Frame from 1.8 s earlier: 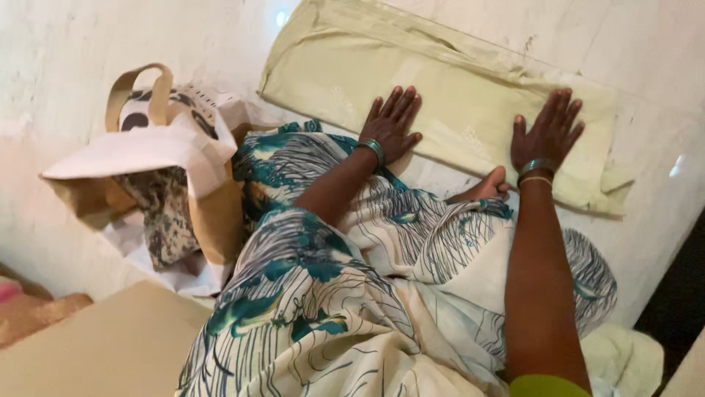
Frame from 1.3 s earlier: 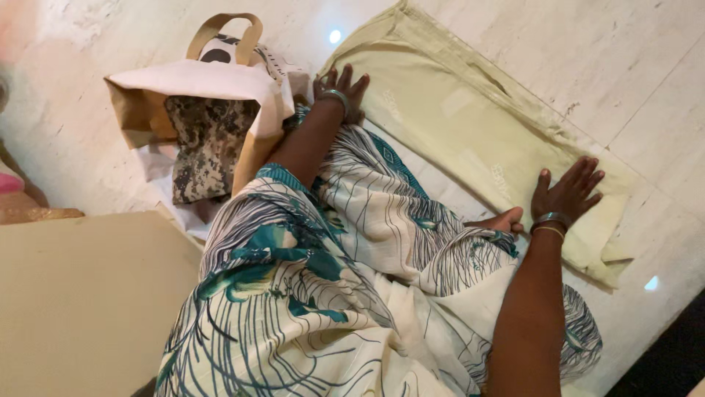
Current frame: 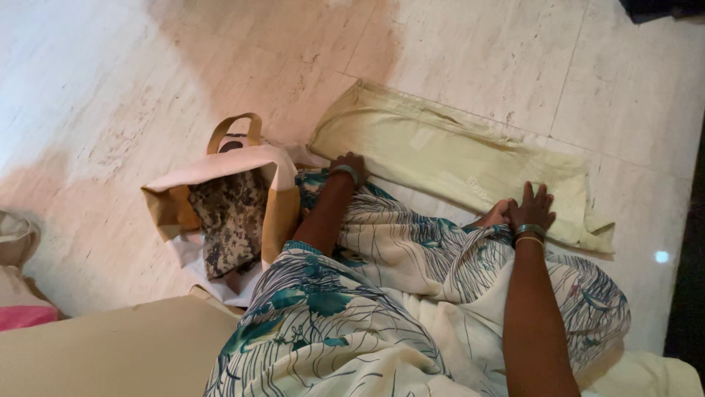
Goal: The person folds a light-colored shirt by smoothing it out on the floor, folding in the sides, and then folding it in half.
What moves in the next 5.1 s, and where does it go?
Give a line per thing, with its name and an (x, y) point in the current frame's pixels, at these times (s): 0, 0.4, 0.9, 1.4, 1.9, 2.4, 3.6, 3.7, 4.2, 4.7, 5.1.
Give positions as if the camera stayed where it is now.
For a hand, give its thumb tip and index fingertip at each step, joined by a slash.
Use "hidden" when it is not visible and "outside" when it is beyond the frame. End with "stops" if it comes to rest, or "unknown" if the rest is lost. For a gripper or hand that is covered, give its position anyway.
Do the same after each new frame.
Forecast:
pale yellow-green shirt: (454, 160) (455, 156) (446, 152) (446, 151) (447, 147) (438, 142) (443, 149) (443, 151) (447, 154) (448, 157) (456, 161)
left hand: (368, 172)/(359, 165) (369, 168)/(360, 158) (367, 157)/(355, 129) (394, 161)/(389, 127) (348, 121)/(327, 94) (413, 133)/(405, 98) (425, 179)/(422, 147) (414, 172)/(408, 140) (393, 158)/(381, 128) (407, 168)/(397, 137) (409, 170)/(398, 139)
right hand: (509, 198)/(530, 178) (511, 198)/(530, 179) (510, 202)/(529, 183) (509, 199)/(533, 181) (506, 197)/(531, 178) (512, 195)/(537, 174) (503, 195)/(527, 176) (502, 196)/(526, 177) (503, 196)/(528, 175) (511, 193)/(544, 180) (560, 198)/(595, 193)

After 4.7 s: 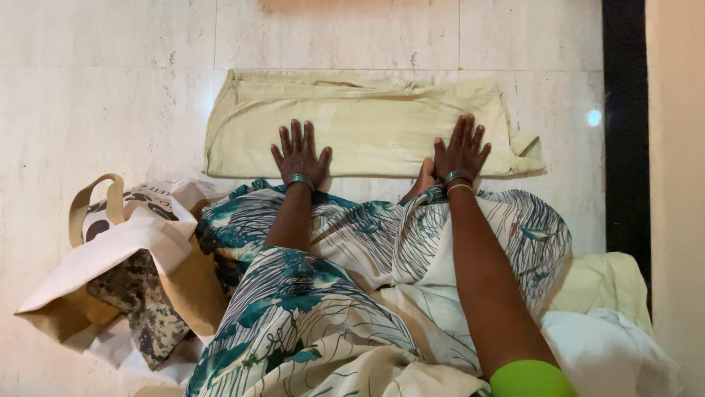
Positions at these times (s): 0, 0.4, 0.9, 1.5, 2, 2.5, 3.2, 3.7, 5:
pale yellow-green shirt: (366, 125) (376, 126) (380, 129) (383, 130) (372, 130) (383, 129) (367, 126) (365, 131) (372, 131)
left hand: (328, 150)/(307, 121) (331, 151)/(309, 123) (340, 164)/(308, 125) (338, 163)/(308, 126) (338, 163)/(309, 125) (336, 162)/(306, 125) (339, 158)/(309, 125) (337, 159)/(309, 126) (335, 163)/(311, 129)
right hand: (438, 140)/(466, 116) (485, 129)/(516, 113) (430, 127)/(449, 95) (483, 112)/(511, 91) (433, 131)/(453, 100) (463, 112)/(495, 89) (440, 139)/(458, 113) (436, 147)/(450, 122) (475, 131)/(505, 117)

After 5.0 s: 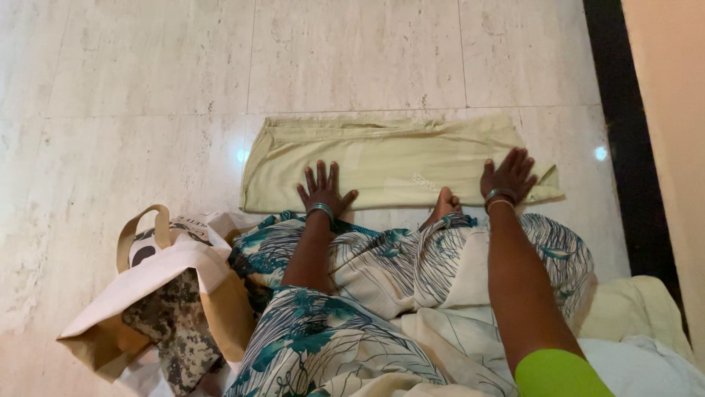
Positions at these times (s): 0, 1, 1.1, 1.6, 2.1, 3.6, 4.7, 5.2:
pale yellow-green shirt: (391, 163) (398, 159) (399, 161) (406, 163) (410, 162) (398, 163) (391, 150) (389, 149)
left hand: (357, 193)/(334, 162) (358, 193)/(335, 162) (358, 194)/(335, 162) (358, 194)/(335, 163) (358, 194)/(336, 163) (359, 191)/(337, 161) (361, 145)/(345, 114) (294, 138)/(268, 118)
right hand: (491, 161)/(521, 147) (489, 150)/(513, 126) (497, 152)/(521, 130) (453, 149)/(467, 120) (511, 136)/(533, 117) (447, 163)/(463, 135) (450, 154)/(470, 126) (448, 152)/(467, 126)

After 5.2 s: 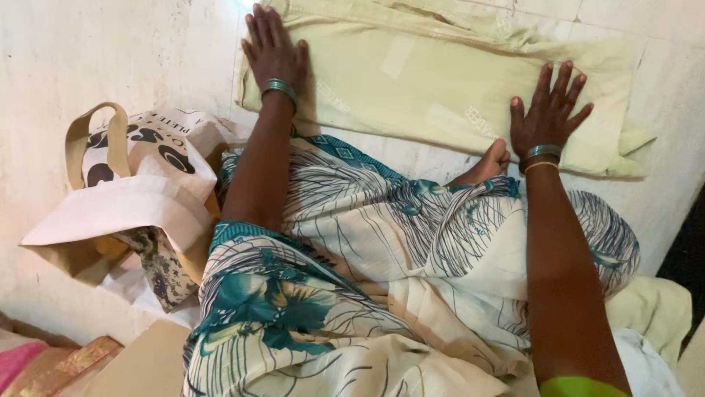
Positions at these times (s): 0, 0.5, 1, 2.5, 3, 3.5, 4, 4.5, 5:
pale yellow-green shirt: (435, 79) (445, 82) (406, 84) (420, 90) (419, 85) (435, 79) (481, 92) (490, 87) (491, 96)
left hand: (310, 39)/(276, 2) (410, 105)/(401, 55) (301, 96)/(269, 69) (268, 78)/(266, 85) (268, 66)/(257, 79) (297, 71)/(284, 66) (410, 129)/(418, 113) (402, 118)/(391, 79) (400, 132)/(385, 77)
right hand: (513, 98)/(551, 65) (520, 106)/(558, 72) (546, 100)/(597, 83) (502, 130)/(524, 107) (505, 122)/(521, 101) (504, 128)/(525, 105) (507, 133)/(529, 110) (511, 130)/(532, 107) (379, 112)/(386, 74)

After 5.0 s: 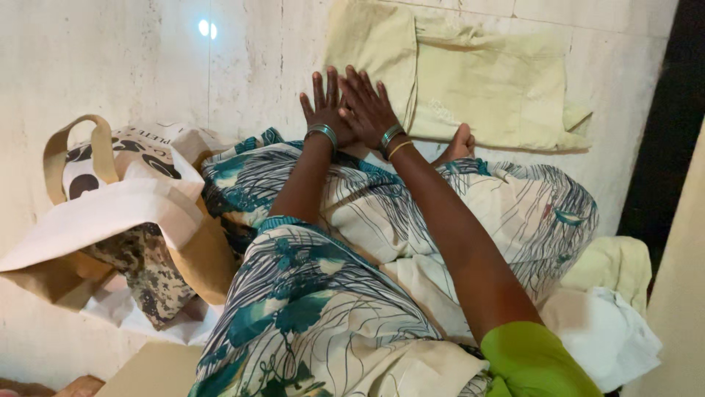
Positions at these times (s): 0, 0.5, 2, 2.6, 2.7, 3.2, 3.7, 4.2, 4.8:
pale yellow-green shirt: (446, 86) (450, 84) (443, 81) (443, 75) (442, 76) (442, 77) (442, 77) (442, 87) (423, 93)
left hand: (366, 126)/(347, 74) (372, 143)/(355, 73) (363, 150)/(348, 82) (375, 93)/(362, 52) (363, 83)/(350, 42) (375, 72)/(364, 33) (353, 46)/(337, 2) (353, 91)/(326, 53) (377, 151)/(372, 113)
right hand: (344, 108)/(348, 71) (377, 40)/(395, 2) (357, 98)/(373, 59) (361, 99)/(370, 59) (365, 93)/(376, 56) (367, 91)/(386, 53) (366, 95)/(384, 55) (363, 108)/(375, 69) (506, 85)/(502, 79)

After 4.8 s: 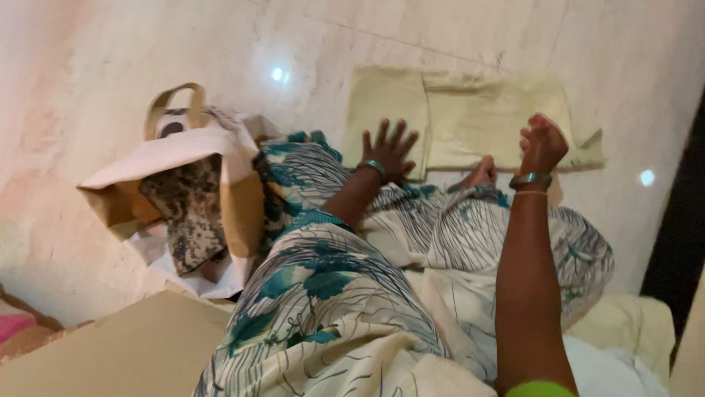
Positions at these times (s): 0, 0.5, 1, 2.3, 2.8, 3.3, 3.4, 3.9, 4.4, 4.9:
pale yellow-green shirt: (463, 121) (466, 127) (469, 126) (423, 113) (423, 119) (427, 116) (425, 115) (420, 120) (415, 122) (414, 123)
right hand: (538, 126)/(535, 121) (585, 152)/(615, 173) (586, 135)/(587, 136) (413, 168)/(419, 142) (431, 160)/(450, 145) (436, 155)/(454, 151) (435, 158)/(453, 153) (436, 161)/(454, 153) (422, 148)/(442, 120) (432, 112)/(460, 85)

